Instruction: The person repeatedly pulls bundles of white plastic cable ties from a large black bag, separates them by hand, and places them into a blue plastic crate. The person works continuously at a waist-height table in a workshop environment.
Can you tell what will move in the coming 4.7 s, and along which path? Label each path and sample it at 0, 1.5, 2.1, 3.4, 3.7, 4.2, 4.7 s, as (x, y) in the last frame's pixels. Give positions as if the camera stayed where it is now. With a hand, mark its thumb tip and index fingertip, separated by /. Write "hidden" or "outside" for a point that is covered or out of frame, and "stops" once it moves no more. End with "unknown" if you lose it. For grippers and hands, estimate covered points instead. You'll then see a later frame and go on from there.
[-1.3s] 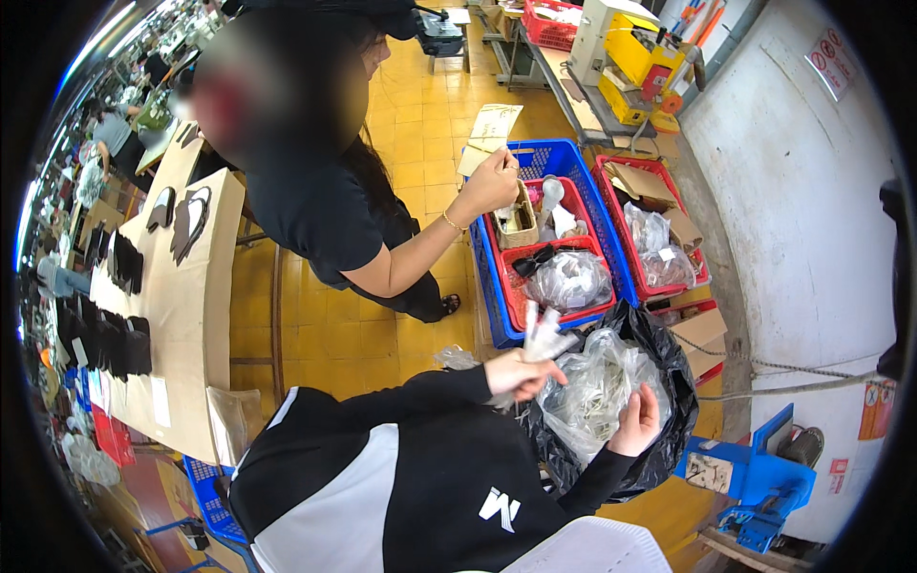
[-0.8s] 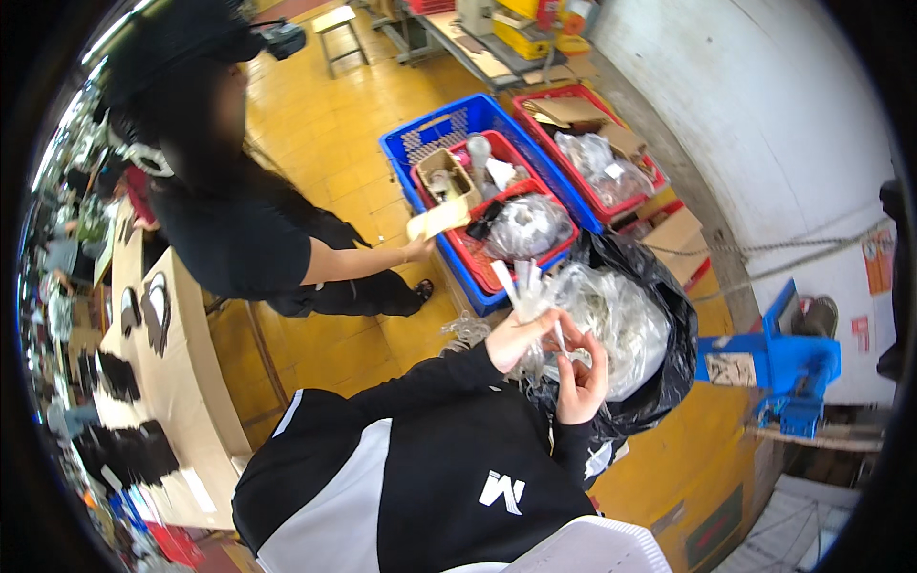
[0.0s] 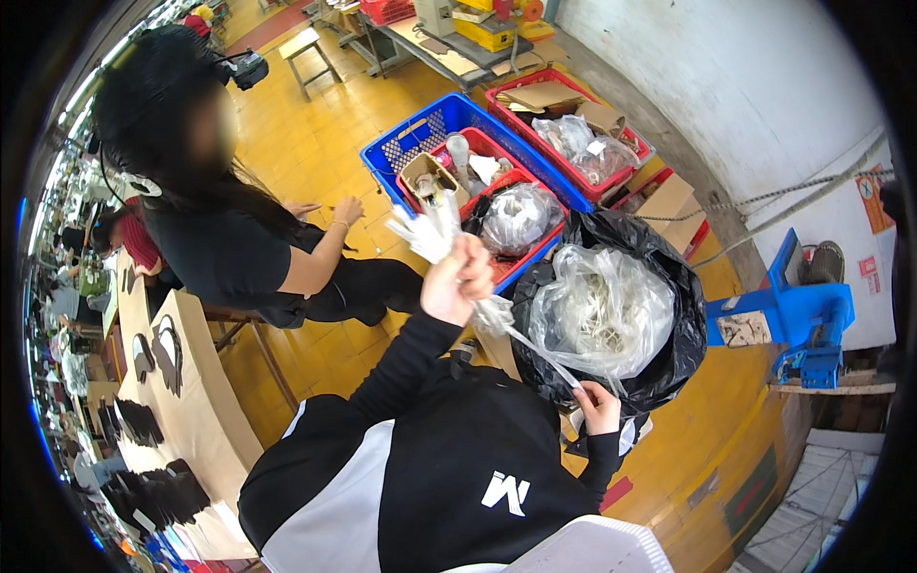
bundle of white plastic strips: (447, 255) (488, 317) (339, 317) (328, 292) (257, 336) (488, 314) (313, 255)
left hand: (456, 238)/(467, 258) (515, 330)/(534, 314) (222, 282)/(233, 293) (194, 257)/(203, 258) (80, 381)/(78, 374) (541, 335)/(554, 320) (160, 223)/(168, 231)
right hand: (580, 391)/(582, 387) (582, 357)/(585, 337) (571, 309)/(575, 297) (583, 321)/(594, 310) (587, 325)/(588, 324) (575, 335)/(573, 326) (595, 332)/(597, 323)

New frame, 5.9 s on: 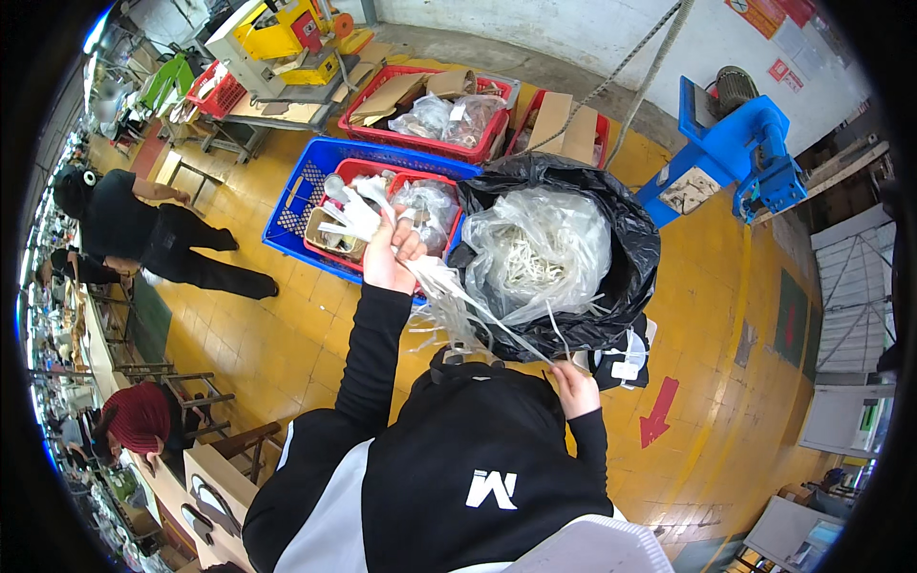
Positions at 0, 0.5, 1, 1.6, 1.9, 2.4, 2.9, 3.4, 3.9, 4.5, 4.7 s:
bundle of white plastic strips: (427, 272) (389, 267) (244, 351) (235, 409) (402, 327) (245, 389) (260, 407) (446, 293) (414, 288) (283, 310) (226, 357)
left hand: (385, 212)/(403, 208) (326, 217)/(337, 226) (137, 396)/(142, 394) (169, 444)/(163, 434) (435, 327)/(443, 317) (155, 493)/(159, 484) (234, 410)/(236, 404) (465, 292)/(482, 303) (376, 238)/(393, 238) (218, 314)/(225, 307) (137, 457)/(142, 445)
right hand: (557, 370)/(557, 369) (585, 388)/(588, 388) (672, 384)/(674, 362) (526, 279)/(528, 278) (460, 324)/(459, 318) (515, 274)/(519, 270) (509, 255)/(505, 260) (495, 349)/(494, 338) (573, 386)/(577, 392) (560, 362)/(562, 351) (536, 320)/(535, 305)

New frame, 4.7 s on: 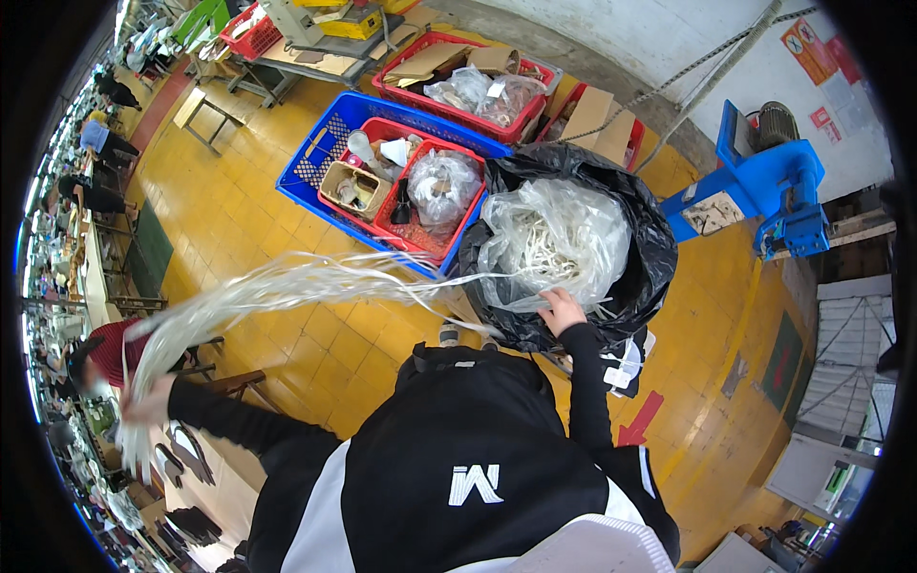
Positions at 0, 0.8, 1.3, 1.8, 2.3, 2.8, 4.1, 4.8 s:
bundle of white plastic strips: (222, 305) (214, 370) (387, 293) (201, 372) (338, 298) (424, 251) (253, 317) (401, 287)
left hand: (118, 401)/(125, 389) (148, 368)/(144, 359) (361, 288)/(368, 284) (108, 505)/(114, 511) (392, 287)/(409, 285) (425, 215)/(444, 210) (182, 304)/(188, 288) (368, 238)/(384, 250)
right hand: (543, 311)/(544, 296) (534, 244)/(532, 236) (512, 267)/(509, 257) (525, 255)/(532, 255) (523, 257)/(519, 267) (534, 352)/(536, 356) (533, 280)/(532, 266) (510, 334)/(504, 328)

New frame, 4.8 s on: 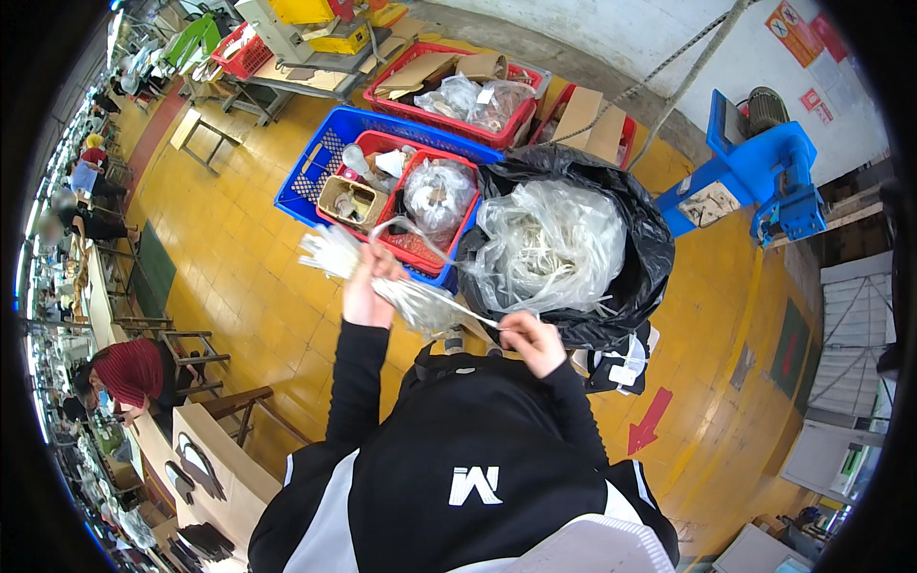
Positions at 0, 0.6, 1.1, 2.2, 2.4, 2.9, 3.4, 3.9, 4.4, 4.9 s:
bundle of white plastic strips: (398, 294) (377, 281) (347, 295) (358, 332) (358, 329) (477, 288) (346, 297) (236, 400) (216, 436) (221, 401)
left hand: (364, 247)/(379, 258) (333, 238)/(353, 222) (317, 254)/(335, 245) (322, 288)/(339, 292) (325, 286)/(343, 290) (499, 292)/(501, 303) (295, 281)/(308, 279) (131, 486)/(131, 481) (132, 514)/(132, 510) (134, 457)/(141, 447)
right hand: (509, 336)/(502, 330) (598, 341)/(595, 345) (607, 307)/(604, 304) (552, 285)/(545, 283) (556, 269)/(553, 266) (516, 275)/(520, 268) (561, 247)/(563, 235) (524, 273)/(518, 251) (561, 277)/(564, 273) (555, 262)/(565, 247)

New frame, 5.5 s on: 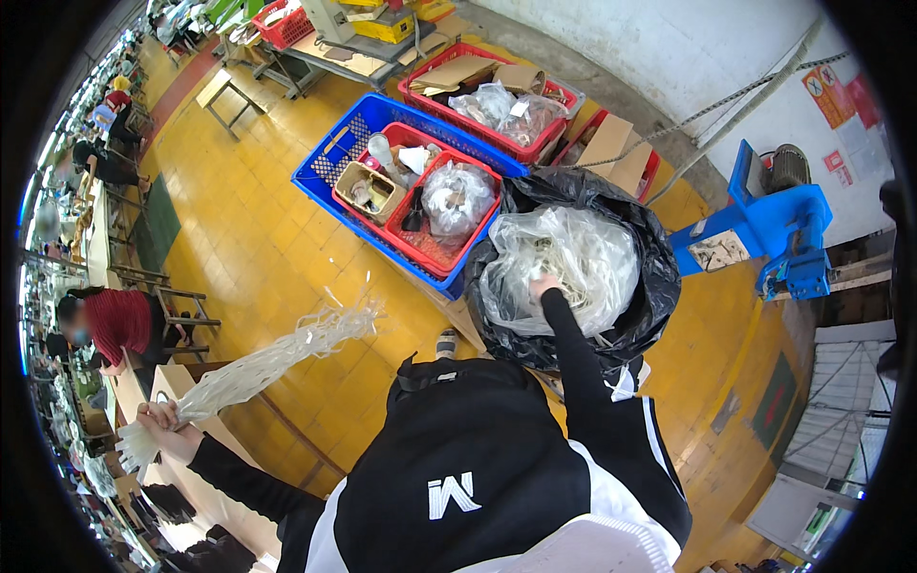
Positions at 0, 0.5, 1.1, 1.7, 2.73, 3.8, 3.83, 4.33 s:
bundle of white plastic strips: (236, 380) (271, 319) (366, 312) (374, 330) (401, 260) (409, 302) (418, 306) (304, 298)
left hand: (142, 401)/(152, 393) (213, 290)/(226, 290) (358, 279)/(375, 286) (381, 309)/(395, 317) (389, 226)/(414, 223) (424, 292)/(432, 284) (444, 308)/(449, 295) (191, 285)/(197, 288)
right hand: (542, 284)/(553, 276) (603, 286)/(607, 282) (543, 253)/(566, 232) (548, 245)/(545, 252) (547, 332)/(543, 345) (487, 308)/(483, 305) (460, 316)/(458, 309) (436, 348)/(430, 333)

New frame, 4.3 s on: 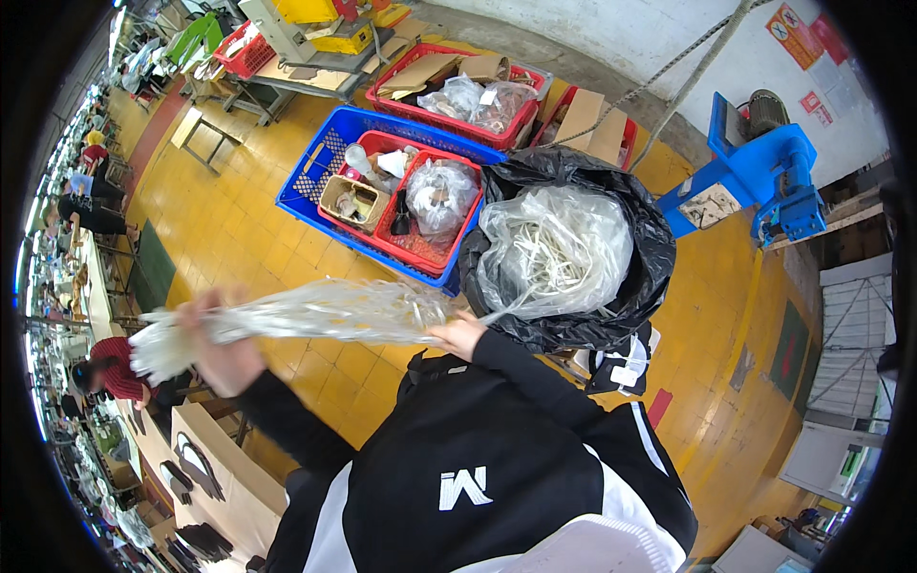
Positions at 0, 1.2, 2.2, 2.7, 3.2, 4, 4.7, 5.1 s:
bundle of white plastic strips: (294, 315) (396, 306) (314, 324) (412, 323) (397, 291) (326, 298) (360, 287) (348, 282)
left hand: (183, 321)/(189, 323) (372, 266)/(395, 273) (257, 292)/(272, 299) (425, 308)/(441, 313) (361, 239)/(383, 237) (285, 263)/(298, 259) (313, 246)/(326, 240) (290, 252)/(301, 247)
right hand: (433, 346)/(424, 333) (456, 319)/(452, 308) (521, 271)/(521, 253) (456, 311)/(441, 303) (509, 325)/(501, 306) (611, 267)/(611, 261) (506, 331)/(505, 327) (541, 320)/(547, 326)

